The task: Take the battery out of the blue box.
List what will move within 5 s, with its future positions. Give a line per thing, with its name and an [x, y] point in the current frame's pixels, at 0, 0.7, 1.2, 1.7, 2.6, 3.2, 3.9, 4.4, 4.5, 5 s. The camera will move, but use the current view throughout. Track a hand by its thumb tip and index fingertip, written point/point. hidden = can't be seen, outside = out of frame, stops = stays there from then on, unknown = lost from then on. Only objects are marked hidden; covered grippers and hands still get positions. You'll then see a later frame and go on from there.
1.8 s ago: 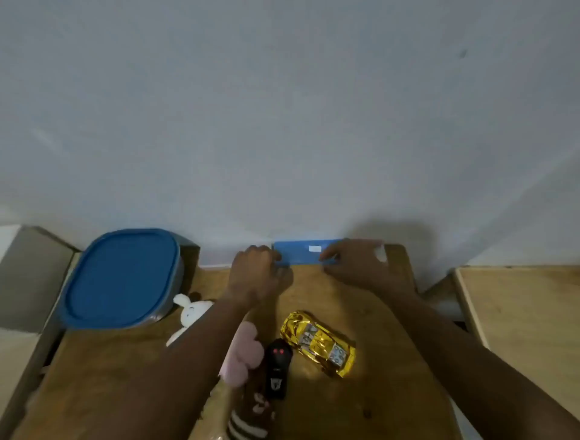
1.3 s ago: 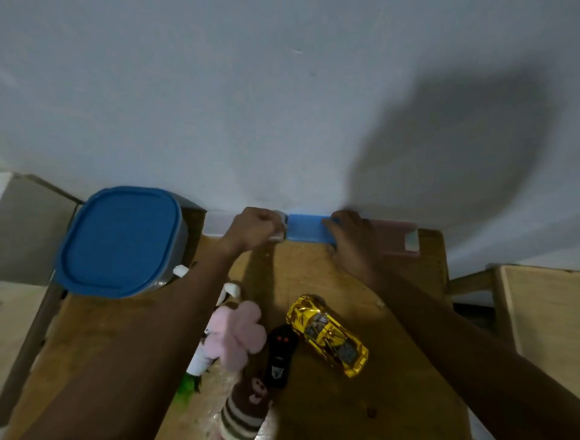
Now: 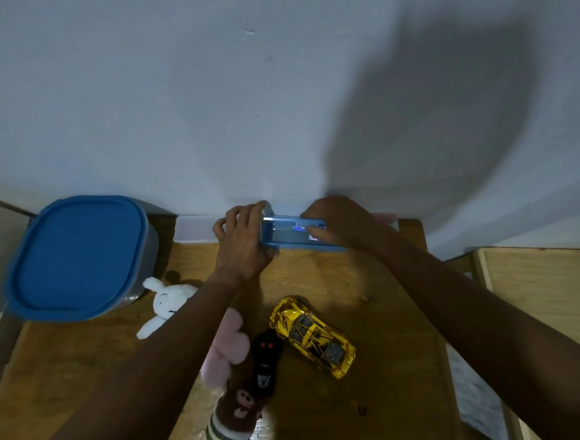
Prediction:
bunch of blue batteries: [306, 231] [306, 231] [306, 231] [309, 239] [298, 236] [303, 244] [313, 275] [314, 275] [315, 262] [315, 262]
left hand: [277, 253]/[263, 209] [272, 255]/[271, 250] [272, 260]/[272, 249] [277, 255]/[271, 251] [276, 253]/[271, 247] [279, 253]/[271, 246] [278, 254]/[271, 249] [278, 256]/[272, 246] [278, 256]/[270, 240] [284, 250]/[266, 205]
right hand: [310, 231]/[317, 235] [329, 216]/[327, 219] [319, 224]/[315, 215] [324, 242]/[324, 238] [313, 244]/[306, 242] [312, 242]/[307, 241] [310, 279]/[307, 276] [314, 275]/[313, 254] [332, 249]/[336, 233] [342, 222]/[355, 206]

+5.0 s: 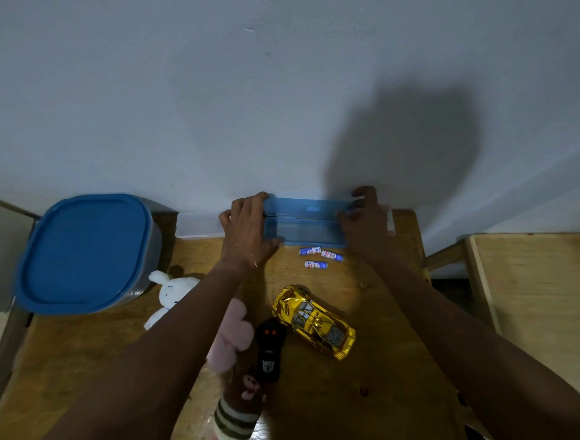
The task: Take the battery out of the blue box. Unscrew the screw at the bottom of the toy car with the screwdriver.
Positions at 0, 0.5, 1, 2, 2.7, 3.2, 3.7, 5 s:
clear plastic box: [203, 224] [203, 224] [203, 224] [199, 223] [216, 219] stops
gold toy car: [314, 322] [314, 322] [314, 322] [314, 322] [314, 322] [314, 322] [314, 322] [295, 329]
black-handled screwdriver: hidden hidden hidden hidden [223, 225] [247, 218] [343, 307] [362, 375]
left hand: [284, 241]/[265, 198] [275, 241]/[270, 224] [262, 236]/[259, 209] [200, 234]/[169, 208] [212, 238]/[200, 240] [199, 241]/[194, 225] [289, 326]/[280, 316] [296, 354]/[311, 329]
right hand: [338, 213]/[351, 197] [338, 236]/[333, 229] [324, 230]/[320, 222] [223, 225]/[233, 227] [236, 226]/[235, 223] [254, 231]/[252, 229] [332, 319]/[338, 322] [357, 382]/[343, 365]

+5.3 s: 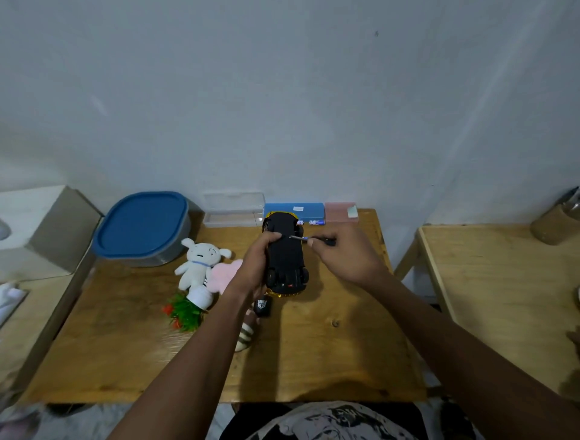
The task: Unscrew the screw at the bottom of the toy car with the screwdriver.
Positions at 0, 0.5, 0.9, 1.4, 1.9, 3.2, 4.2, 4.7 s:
gold toy car: [285, 253] [284, 254] [287, 252] [292, 251] [293, 249] [284, 252] [286, 265] [288, 266]
left hand: [280, 237]/[293, 242] [285, 240]/[289, 243] [286, 233]/[291, 240] [292, 237]/[295, 239] [295, 232]/[297, 237] [282, 232]/[286, 239] [283, 245]/[291, 250] [285, 246]/[292, 251]
right hand: [311, 237]/[305, 239] [313, 237]/[309, 246] [316, 236]/[310, 241] [322, 235]/[316, 241] [325, 233]/[318, 239] [303, 240]/[313, 237] [303, 239]/[307, 220] [304, 231]/[311, 219]

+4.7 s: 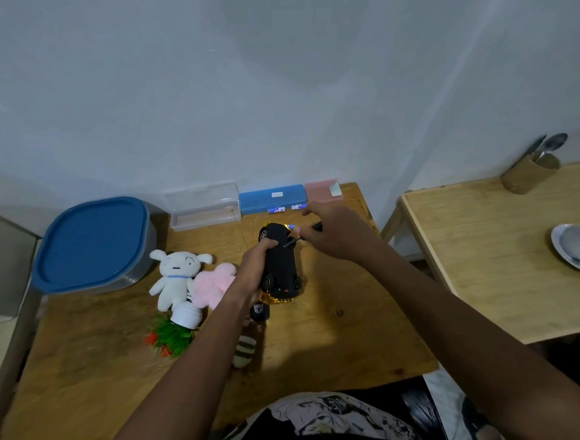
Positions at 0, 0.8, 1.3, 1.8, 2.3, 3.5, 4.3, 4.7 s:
black-handled screwdriver: [306, 232] [314, 228] [313, 235] [316, 233] [312, 228] [311, 204] [302, 232] [325, 235]
black battery cover: [282, 261] [290, 262] [291, 263] [293, 264] [292, 260] [286, 250] [285, 254] [282, 257]
left hand: [276, 243]/[284, 246] [285, 244]/[292, 248] [287, 245]/[293, 250] [288, 246]/[294, 250] [285, 244]/[295, 246] [277, 234]/[290, 234] [280, 238]/[289, 239] [276, 241]/[285, 245]
right hand: [298, 225]/[302, 209] [304, 220]/[306, 202] [310, 213]/[311, 208] [309, 220]/[309, 205] [306, 215]/[301, 195] [310, 187]/[315, 202] [290, 236]/[287, 229] [314, 240]/[312, 235]

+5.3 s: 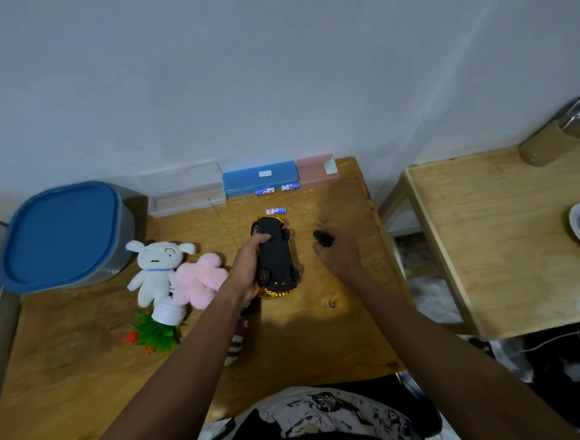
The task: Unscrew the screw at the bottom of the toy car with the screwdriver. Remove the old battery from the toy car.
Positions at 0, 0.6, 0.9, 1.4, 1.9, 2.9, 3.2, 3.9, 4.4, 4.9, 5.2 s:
gold toy car: [275, 256] [271, 264] [270, 267] [265, 267] [256, 258] [260, 263] [265, 255] [263, 250] [268, 252] [270, 263] [264, 276]
black battery cover: [276, 254] [271, 262] [271, 262] [266, 257] [278, 239] hidden hidden hidden hidden hidden hidden
blue AA battery: hidden hidden hidden hidden [253, 248] [257, 254] [264, 248] [263, 243] [271, 231] [292, 240] [279, 259]
blue AA battery: hidden hidden hidden hidden [255, 256] [259, 262] [267, 255] [264, 251] [268, 249] [274, 255] [267, 267]
blue AA battery: hidden hidden hidden hidden [257, 263] [262, 270] [270, 263] [268, 258] [271, 257] [273, 262] [270, 271]
left hand: [270, 239]/[284, 239] [260, 247]/[279, 245] [253, 249]/[277, 247] [247, 248]/[271, 246] [242, 240]/[264, 239] [244, 249]/[269, 246] [254, 243]/[275, 240] [250, 236]/[264, 231] [254, 235]/[274, 230] [261, 231]/[284, 239] [265, 242]/[286, 251]
right hand: [315, 245]/[315, 237] [321, 242]/[325, 238] [308, 239]/[316, 220] [256, 272]/[256, 242] [282, 238]/[279, 226] [275, 251]/[278, 226] [275, 247]/[278, 220] [267, 250]/[273, 228] [280, 229]/[278, 223] [280, 244]/[271, 240] [271, 264]/[258, 260]

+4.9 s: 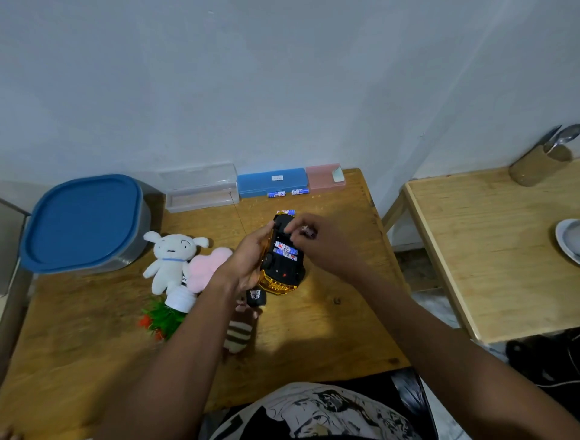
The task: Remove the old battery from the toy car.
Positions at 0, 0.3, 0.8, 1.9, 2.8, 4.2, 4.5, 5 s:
gold toy car: [283, 255] [277, 267] [280, 274] [282, 234] [281, 229] [271, 236] [281, 235] [284, 248]
blue AA battery: [306, 231] [294, 248] [299, 253] [319, 232] [311, 222] [310, 236] [328, 240] [326, 229]
blue AA battery: [285, 254] [283, 262] [290, 266] [287, 240] [289, 234] hidden hidden hidden
left hand: [276, 224]/[296, 234] [280, 235]/[298, 244] [286, 251]/[296, 259] [275, 219]/[282, 211] [279, 216]/[275, 202] [270, 220]/[266, 215] [275, 212]/[274, 216] [276, 233]/[267, 230]
right hand: [295, 235]/[287, 231] [286, 253]/[274, 248] [290, 256]/[284, 249] [304, 230]/[301, 233] [302, 220]/[297, 225] [308, 226]/[303, 222] [322, 213]/[315, 234] [316, 206]/[316, 223]

